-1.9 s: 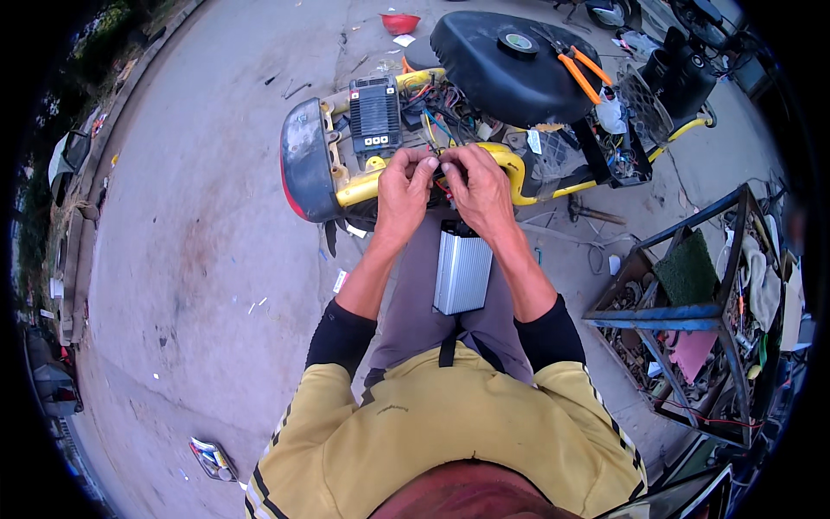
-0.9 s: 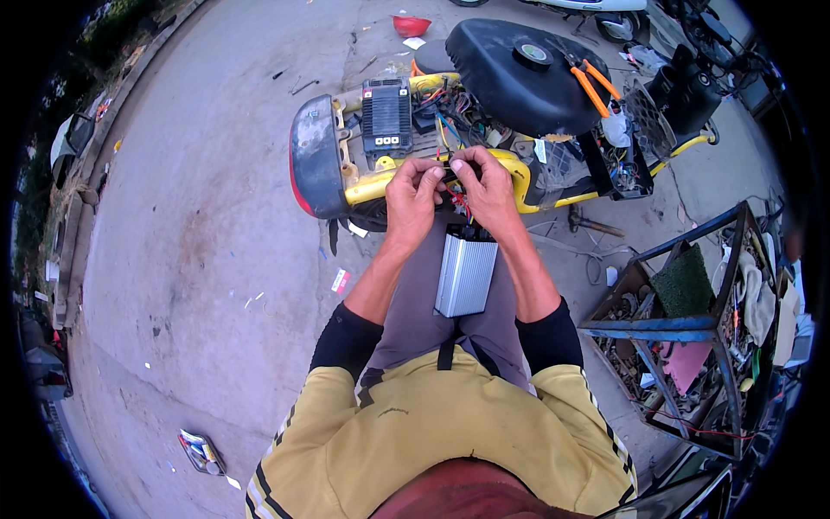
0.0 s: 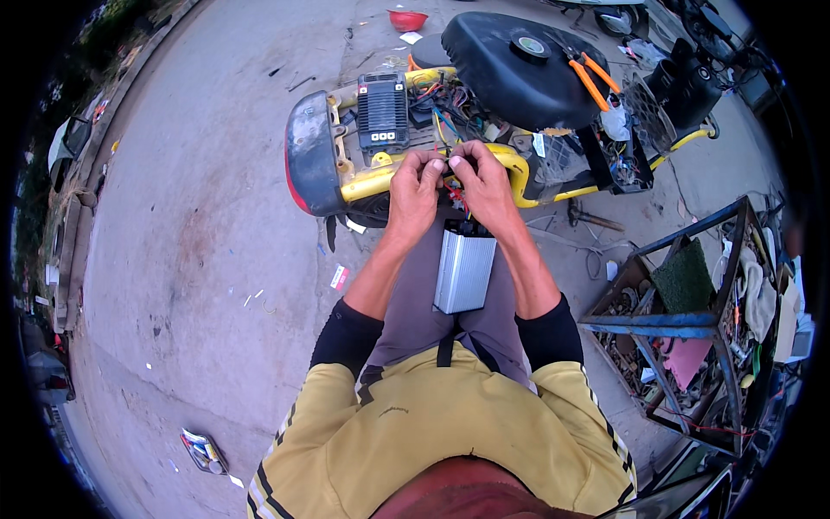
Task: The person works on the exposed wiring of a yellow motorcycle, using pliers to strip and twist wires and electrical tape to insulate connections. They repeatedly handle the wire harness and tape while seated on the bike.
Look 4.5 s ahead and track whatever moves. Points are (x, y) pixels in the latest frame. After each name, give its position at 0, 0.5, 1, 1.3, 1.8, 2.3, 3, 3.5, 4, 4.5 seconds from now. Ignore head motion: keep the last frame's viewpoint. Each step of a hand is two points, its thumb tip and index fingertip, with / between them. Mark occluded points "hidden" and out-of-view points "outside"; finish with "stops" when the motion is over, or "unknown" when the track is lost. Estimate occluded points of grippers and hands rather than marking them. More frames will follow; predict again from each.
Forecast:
multicolored wire harness with black connectors: (447, 171) (450, 168) (446, 168) (446, 165) (449, 166) (439, 166) (440, 163) (434, 165) (435, 158) (432, 157)
left hand: (438, 160)/(442, 160) (438, 164)/(439, 164) (441, 162)/(434, 155) (435, 142)/(436, 136) (445, 148)/(445, 139) (427, 151)/(424, 147) (433, 147)/(432, 134) (423, 154)/(418, 148) stops

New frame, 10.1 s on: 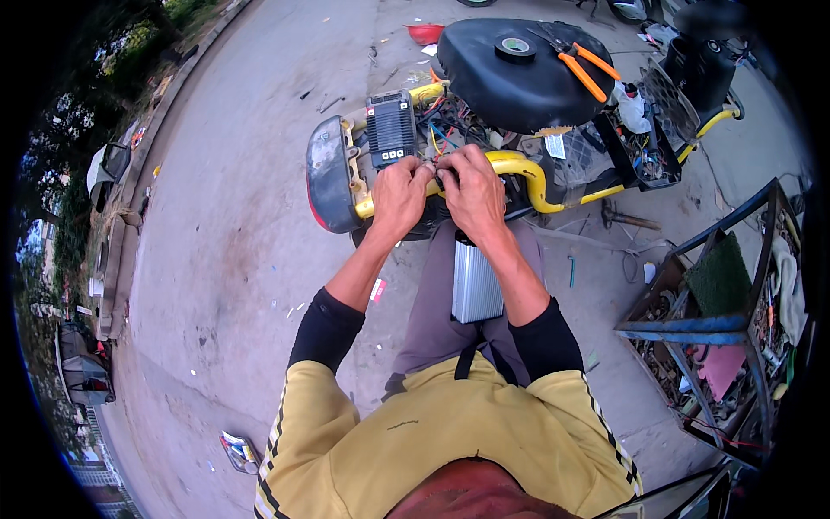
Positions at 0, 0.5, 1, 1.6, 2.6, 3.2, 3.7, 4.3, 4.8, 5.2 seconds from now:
black electrical tape roll: (515, 48) (515, 48) (515, 48) (515, 48) (515, 48) (515, 48) (515, 48) (515, 48) (517, 47) (480, 95)
multicolored wire harness with black connectors: (436, 170) (437, 171) (435, 172) (443, 176) (441, 171) (448, 177) (450, 178) (451, 181) (467, 176) (445, 223)
left hand: (424, 168)/(424, 171) (433, 173)/(427, 167) (427, 165)/(426, 176) (435, 168)/(440, 180) (428, 164)/(430, 156) (437, 168)/(443, 156) (443, 166)/(442, 160) (439, 169)/(444, 160) (438, 169)/(442, 159) (428, 149)/(424, 136)
right hand: (444, 172)/(446, 166) (445, 171)/(446, 165) (446, 172)/(447, 168) (450, 174)/(450, 167) (445, 169)/(452, 165) (451, 180)/(459, 166) (456, 175)/(466, 157) (459, 159)/(468, 145) (539, 67)/(525, 44) (490, 98)/(495, 91)

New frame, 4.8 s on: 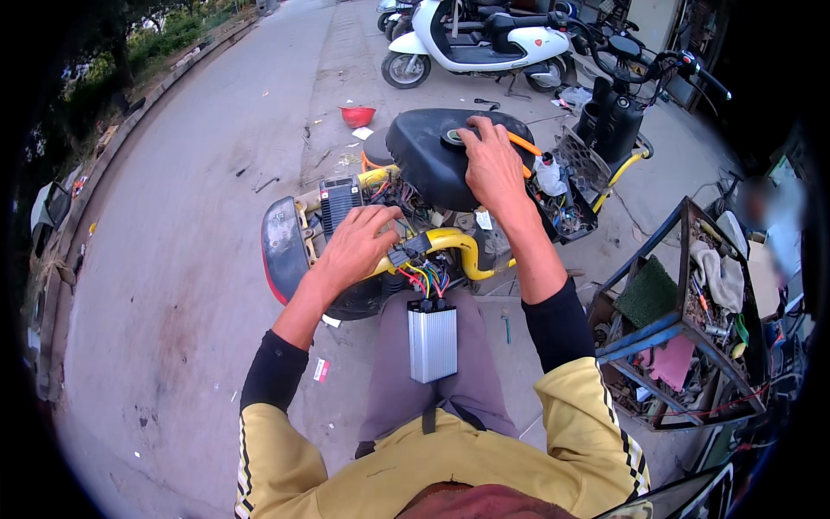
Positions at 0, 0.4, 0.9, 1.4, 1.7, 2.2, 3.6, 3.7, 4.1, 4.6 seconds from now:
black electrical tape roll: (456, 138) (428, 182) (407, 236) (402, 245) (400, 246) (400, 248) (399, 247) (399, 247) (400, 254) (407, 267)
multicolored wire harness with black connectors: (415, 253) (407, 292) (407, 292) (407, 292) (407, 292) (407, 292) (399, 285) (399, 285) (407, 291) (395, 285)
left hand: (388, 248)/(391, 240) (387, 230)/(384, 219) (407, 255)/(399, 235) (402, 265)/(395, 244) (392, 267)/(391, 253) (397, 272)/(392, 262) (380, 262)/(377, 250) (379, 262)/(376, 253) (387, 271)/(380, 263) (396, 290)/(387, 274)
right hand: (474, 153)/(463, 135) (436, 184)/(439, 178) (411, 257)/(416, 237) (409, 266)/(410, 246) (407, 268)/(408, 249) (407, 270)/(407, 251) (406, 273)/(405, 251) (406, 273)/(404, 252) (410, 275)/(409, 256) (416, 292)/(414, 272)

